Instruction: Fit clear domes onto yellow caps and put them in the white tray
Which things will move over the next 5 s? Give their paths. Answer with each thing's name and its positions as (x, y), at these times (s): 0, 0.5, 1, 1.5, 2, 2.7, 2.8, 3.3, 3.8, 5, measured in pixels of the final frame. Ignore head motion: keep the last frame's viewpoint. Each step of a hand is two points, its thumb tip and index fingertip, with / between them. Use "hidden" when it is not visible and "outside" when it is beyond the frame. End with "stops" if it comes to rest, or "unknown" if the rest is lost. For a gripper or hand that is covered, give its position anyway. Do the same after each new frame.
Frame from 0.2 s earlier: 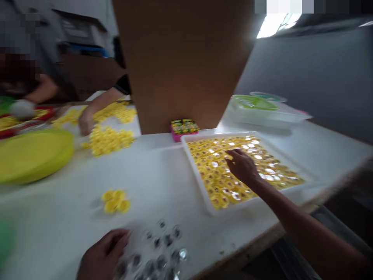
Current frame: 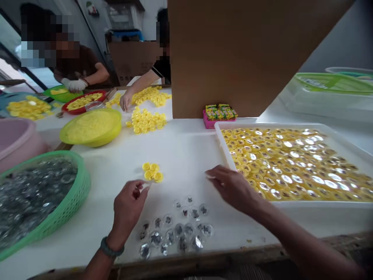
yellow cap: (149, 175) (150, 179) (156, 196) (155, 195) (155, 195) (155, 195) (155, 195) (157, 194) (157, 198) (159, 197)
clear dome with dark print: (189, 201) (185, 200) (183, 196) (157, 205) (145, 205) (144, 216) (145, 214) (165, 200) (160, 198) (154, 197)
left hand: (149, 186)/(146, 183) (149, 182)/(149, 176) (157, 197)/(160, 193) (158, 202)/(160, 201) (148, 205)/(151, 205) (148, 211)/(148, 215) (148, 210)/(150, 214) (159, 198)/(155, 191) (152, 201)/(158, 186) (152, 195)/(156, 185)
right hand: (215, 176)/(208, 173) (191, 204)/(185, 203) (184, 197)/(181, 196) (161, 208)/(158, 196) (150, 209)/(151, 198) (153, 221)/(145, 208) (152, 220)/(145, 208) (169, 205)/(164, 194) (166, 201)/(158, 193) (162, 194)/(158, 196)

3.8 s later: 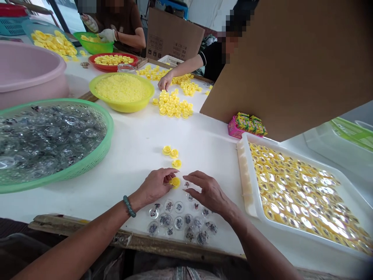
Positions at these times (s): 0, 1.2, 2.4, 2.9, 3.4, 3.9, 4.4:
yellow cap: (175, 182) (176, 182) (199, 185) (285, 203) hidden hidden hidden
clear dome with dark print: (186, 184) (175, 180) (208, 185) (294, 204) hidden hidden hidden
right hand: (188, 189)/(182, 178) (181, 180)/(176, 181) (204, 192)/(205, 185) (287, 207)/(284, 202) (282, 204)/(278, 195) (196, 193)/(191, 188) (193, 195)/(192, 195)

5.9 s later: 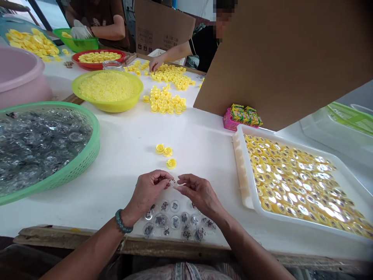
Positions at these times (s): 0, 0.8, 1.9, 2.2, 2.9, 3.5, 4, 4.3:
yellow cap: (171, 163) (171, 163) (180, 169) (182, 169) (182, 172) stops
clear dome with dark print: (174, 183) (175, 186) (185, 169) (183, 168) (182, 170) stops
left hand: (169, 180)/(171, 178) (174, 185)/(174, 178) (172, 168)/(178, 168) (174, 169)/(180, 169) stops
right hand: (178, 187)/(178, 182) (176, 189)/(180, 172) (187, 172)/(182, 166) (186, 171)/(181, 168) (188, 172)/(184, 173) (186, 173)/(183, 173) (185, 173)/(181, 174) (183, 176)/(179, 169)

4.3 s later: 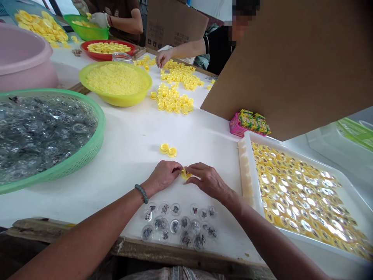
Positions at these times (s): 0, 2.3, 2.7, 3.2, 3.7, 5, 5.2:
yellow cap: (186, 175) (282, 216) hidden hidden hidden hidden hidden
clear dome with dark print: (186, 173) (277, 213) hidden hidden hidden hidden hidden
clear dome with dark print: hidden (197, 208) (197, 208) (190, 206) (183, 194) (177, 184) (175, 184)
left hand: (179, 170)/(185, 172) (184, 177)/(176, 172) (180, 174)/(175, 174) (182, 186)/(180, 187) (180, 185)/(181, 187) (183, 186)/(183, 175) (181, 190)/(185, 176)
right hand: (187, 179)/(183, 172) (277, 214)/(284, 221) (215, 220)/(213, 219) (202, 211)/(194, 209) (192, 201)/(187, 198) (186, 192)/(182, 187) (181, 197)/(175, 183)

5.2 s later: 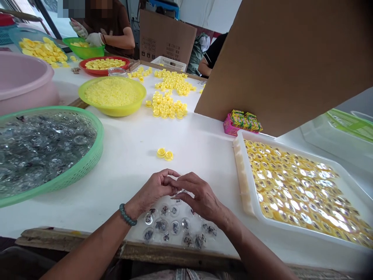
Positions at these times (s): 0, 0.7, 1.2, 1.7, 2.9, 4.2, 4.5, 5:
yellow cap: (161, 152) (162, 154) (156, 159) (166, 178) (169, 176) (171, 179) stops
clear dome with dark print: (174, 187) (184, 175) (189, 174) (179, 178) (171, 175) stops
left hand: (178, 191)/(181, 177) (164, 163)/(168, 151) (158, 161)/(162, 159) (167, 182)/(169, 175) (162, 176)/(168, 176) (173, 176)/(172, 174) stops
right hand: (177, 196)/(170, 183) (185, 180)/(182, 171) (188, 179)/(188, 171) (177, 185)/(175, 176) (172, 178)/(171, 177) (175, 180)/(177, 181) stops

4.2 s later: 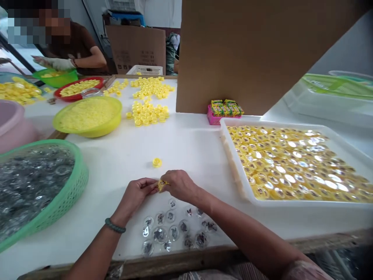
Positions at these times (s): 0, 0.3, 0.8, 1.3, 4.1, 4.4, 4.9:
yellow cap: (162, 185) (161, 186) (162, 184) (163, 183) (280, 174) hidden hidden
clear dome with dark print: (163, 184) (161, 185) (163, 183) (163, 182) (280, 173) hidden hidden
clear dome with dark print: hidden hidden hidden (178, 194) (178, 194) (178, 194) (174, 185)
right hand: (164, 186)/(167, 187) (164, 187)/(164, 188) (164, 187)/(166, 188) (165, 186)/(163, 184) (284, 177)/(275, 166) (218, 191)/(211, 188) (179, 191)/(175, 196)

